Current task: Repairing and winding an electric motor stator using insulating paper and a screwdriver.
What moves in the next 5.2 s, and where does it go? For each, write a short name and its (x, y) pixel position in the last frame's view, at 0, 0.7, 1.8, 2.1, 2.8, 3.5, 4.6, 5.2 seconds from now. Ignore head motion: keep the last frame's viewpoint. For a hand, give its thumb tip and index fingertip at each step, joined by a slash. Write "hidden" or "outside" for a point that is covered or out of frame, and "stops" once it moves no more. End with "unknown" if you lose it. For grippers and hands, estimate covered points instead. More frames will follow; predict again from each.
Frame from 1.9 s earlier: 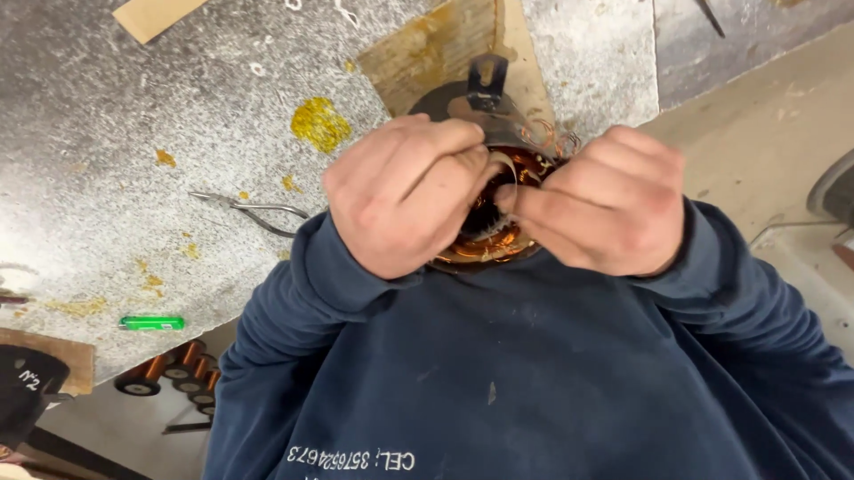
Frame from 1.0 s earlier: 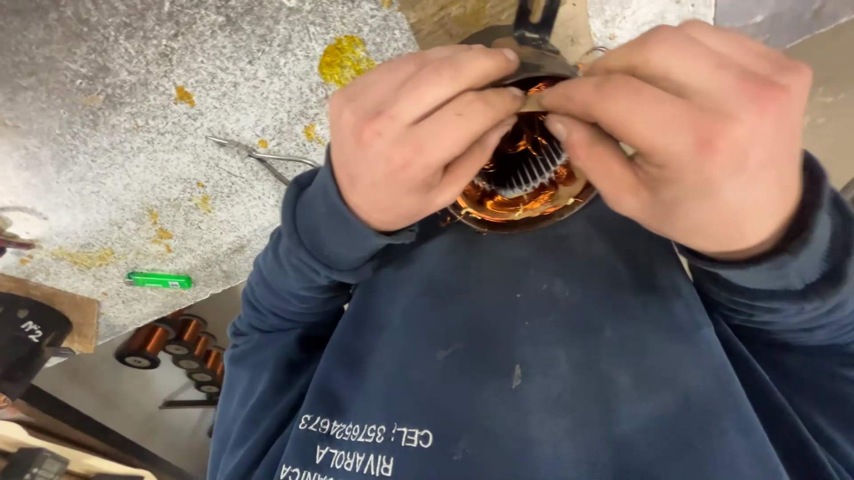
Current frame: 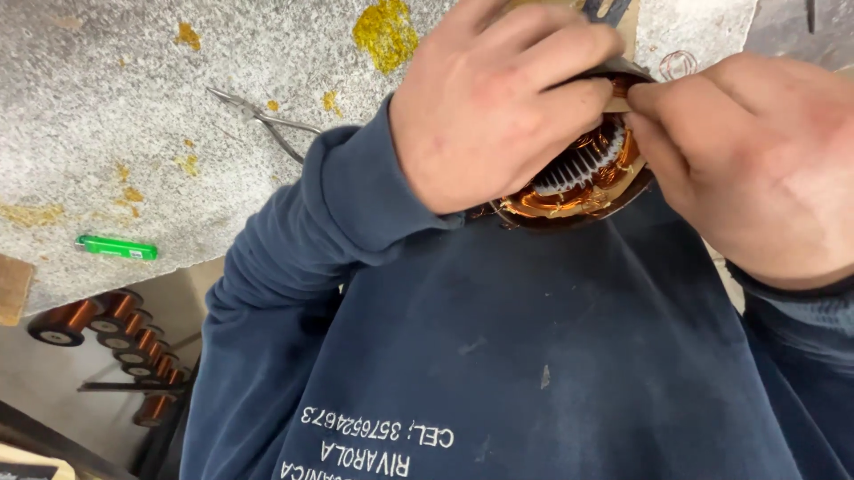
electric motor stator with copper windings: (574, 133) (582, 138) (604, 146) (612, 149) (629, 142) (607, 86) (619, 81) (611, 75)
tan insulating paper strip: (618, 104) (623, 95) hidden hidden (629, 66) (628, 106) (617, 112) (611, 98)
left hand: (562, 111)/(584, 84) (584, 105)/(593, 77) unknown
right hand: (643, 115)/(647, 102) (672, 124)/(676, 104) unknown

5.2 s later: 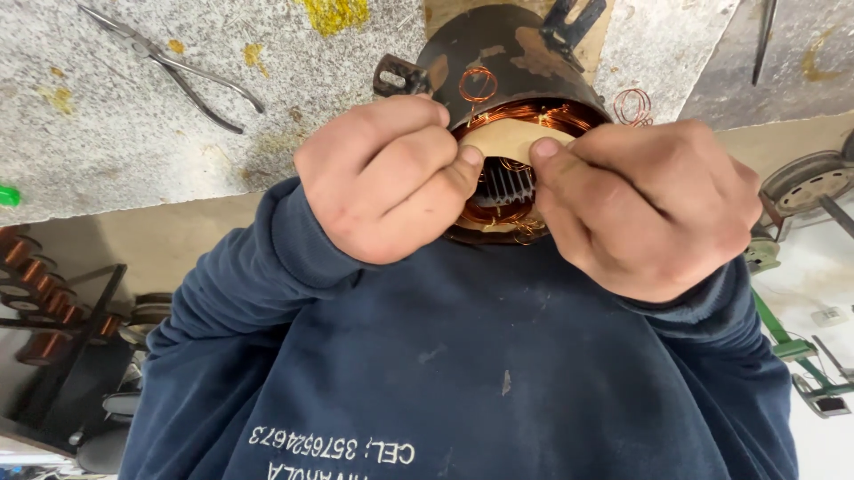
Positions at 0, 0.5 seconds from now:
electric motor stator with copper windings: (514, 113) (482, 106)
tan insulating paper strip: (512, 139) (488, 120)
left hand: (453, 142)/(470, 157) (429, 156)/(447, 146)
right hand: (547, 152)/(542, 153) (541, 127)/(542, 127)

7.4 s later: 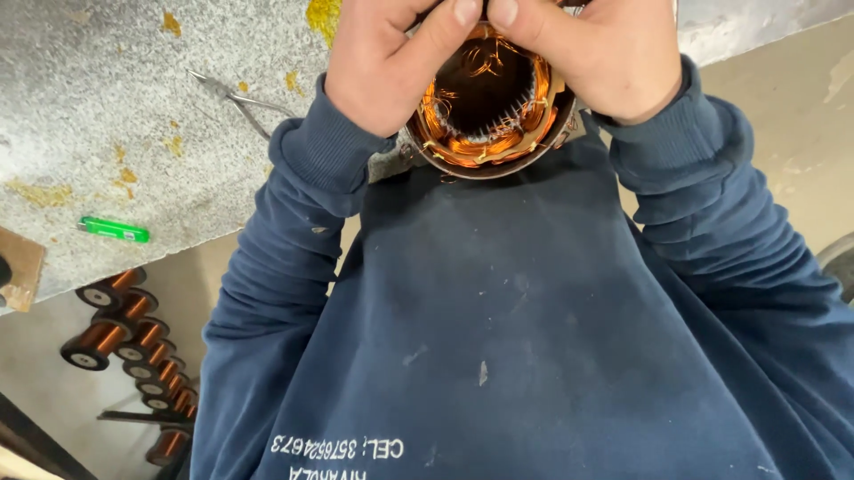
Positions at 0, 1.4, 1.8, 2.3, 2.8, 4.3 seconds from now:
electric motor stator with copper windings: (486, 87) outside outside outside outside (515, 35)
tan insulating paper strip: hidden (503, 12) (497, 26) (502, 3) outside outside
left hand: (468, 8)/(479, 2) (466, 24)/outside (462, 40)/(443, 11) (473, 36)/outside (467, 10)/outside (482, 6)/outside

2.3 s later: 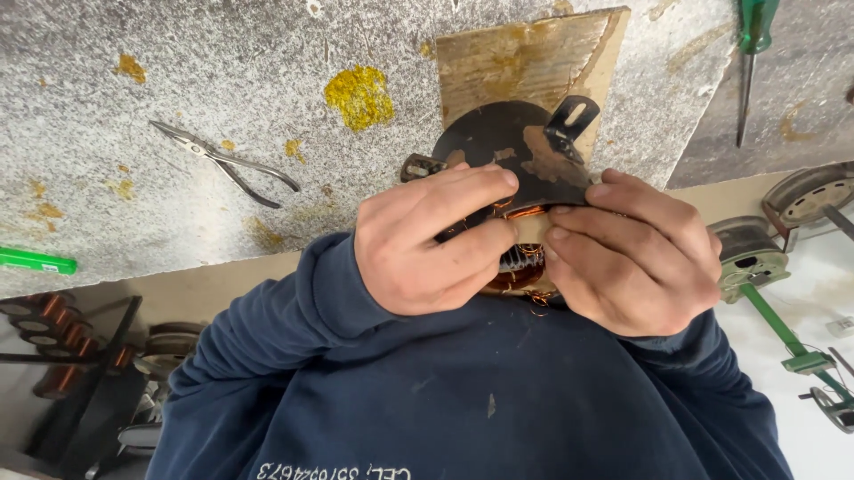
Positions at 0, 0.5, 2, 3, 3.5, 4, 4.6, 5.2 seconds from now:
electric motor stator with copper windings: (514, 189) (524, 207) (535, 248) (535, 251) (562, 234) (548, 206) (532, 165) (524, 161)
tan insulating paper strip: (531, 229) (536, 208) (539, 215) (544, 210) (585, 241) (535, 261) (539, 256) (535, 248)
green-handled screwdriver: (750, 56) (750, 56) (750, 56) (750, 56) (784, 75) outside (843, 247) (781, 291)
left hand: (500, 243)/(512, 229) (499, 222)/(510, 207) (512, 221)/(523, 213) (506, 208)/(516, 208) (519, 211)/(517, 213) (487, 209)/(483, 218) (502, 206)/(480, 211) (499, 201)/(478, 204)
right hand: (539, 232)/(555, 229) (561, 210)/(566, 202) (569, 223)/(577, 216) (582, 227)/(579, 227) (790, 160)/(807, 133) outside outside outside/(849, 272)

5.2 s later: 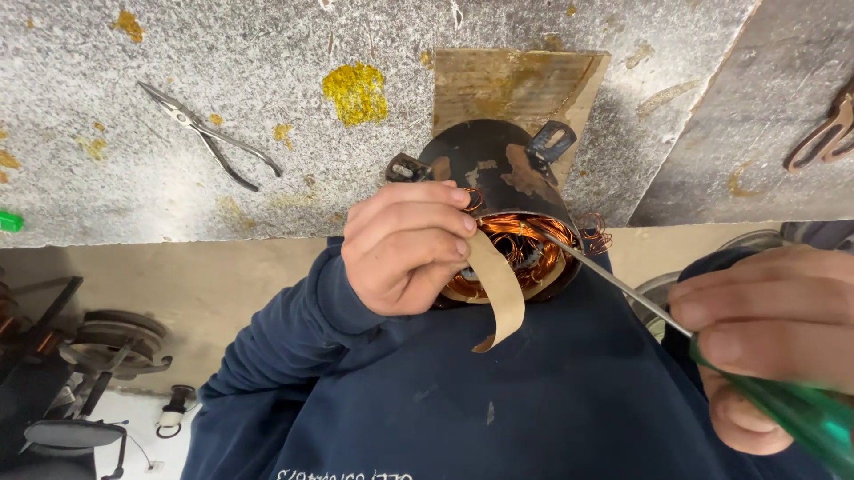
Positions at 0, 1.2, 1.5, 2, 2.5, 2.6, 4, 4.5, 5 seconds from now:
electric motor stator with copper windings: (500, 209) (497, 200) (493, 200) (490, 200) (491, 197) (487, 202) (503, 240) (481, 293) (476, 290)
tan insulating paper strip: (502, 287) (476, 289) (473, 288) (475, 290) (483, 289) (484, 287) (531, 226) (529, 277) (514, 264)
green-handled screwdriver: (694, 340) (623, 335) (601, 337) (679, 273) (601, 281) (593, 306) (585, 275) (583, 225) (569, 229)
left hand: (474, 240)/(456, 242) (460, 240)/(441, 245) (450, 240)/(434, 244) (453, 239)/(435, 244) (456, 241)/(437, 246) (457, 236)/(439, 241) (467, 218)/(457, 215) (488, 239)/(513, 241) (487, 219)/(495, 219)
right hand: (757, 369)/(744, 329) (652, 420)/(654, 378) (633, 420)/(634, 365) (652, 281)/(651, 255) (565, 298)/(585, 246) (545, 313)/(581, 282) (574, 296)/(598, 270) (574, 265)/(600, 223) (567, 268)/(590, 232)

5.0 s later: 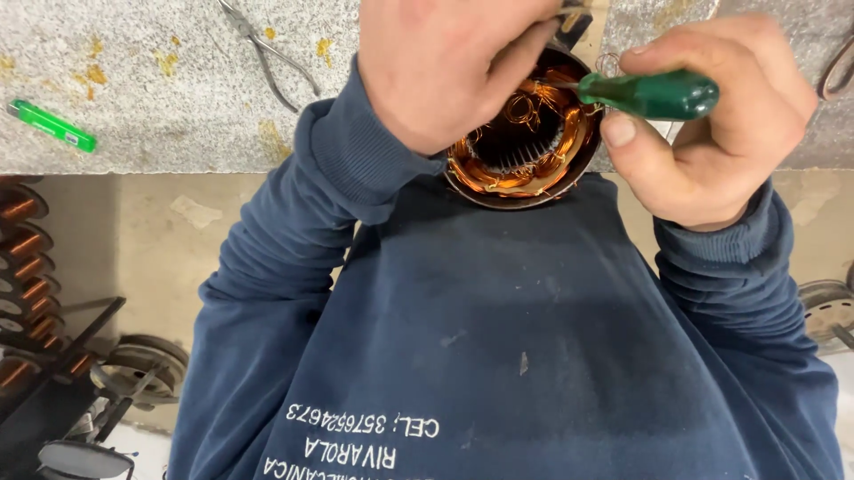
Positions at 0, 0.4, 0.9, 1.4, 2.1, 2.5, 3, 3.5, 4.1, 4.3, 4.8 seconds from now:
electric motor stator with copper windings: (523, 127) (523, 125) (538, 114) (524, 113) (534, 108) (530, 119) (510, 119) (511, 121) (509, 118) (515, 116) (515, 121)
tan insulating paper strip: (567, 83) (572, 77) (597, 60) (551, 64) (561, 61) (563, 66) (554, 77) (555, 83) (569, 114) stops
left hand: (537, 33)/(549, 11) (508, 85)/(540, 57) (508, 94)/(571, 48) (479, 80)/(485, 64) (489, 67)/(511, 47) (501, 63)/(538, 32) (511, 63)/(525, 65) (509, 90)/(527, 68) (505, 94)/(543, 70) (504, 73)/(541, 56) (520, 82)/(539, 75)
right hand: (622, 117)/(649, 66) (623, 116)/(646, 62) (638, 110)/(654, 54) (635, 111)/(648, 59) (639, 107)/(649, 58) (640, 111)/(657, 68) (618, 113)/(641, 64) (613, 115)/(636, 65) (610, 117)/(629, 67) (612, 118)/(636, 69) (619, 114)/(635, 68)

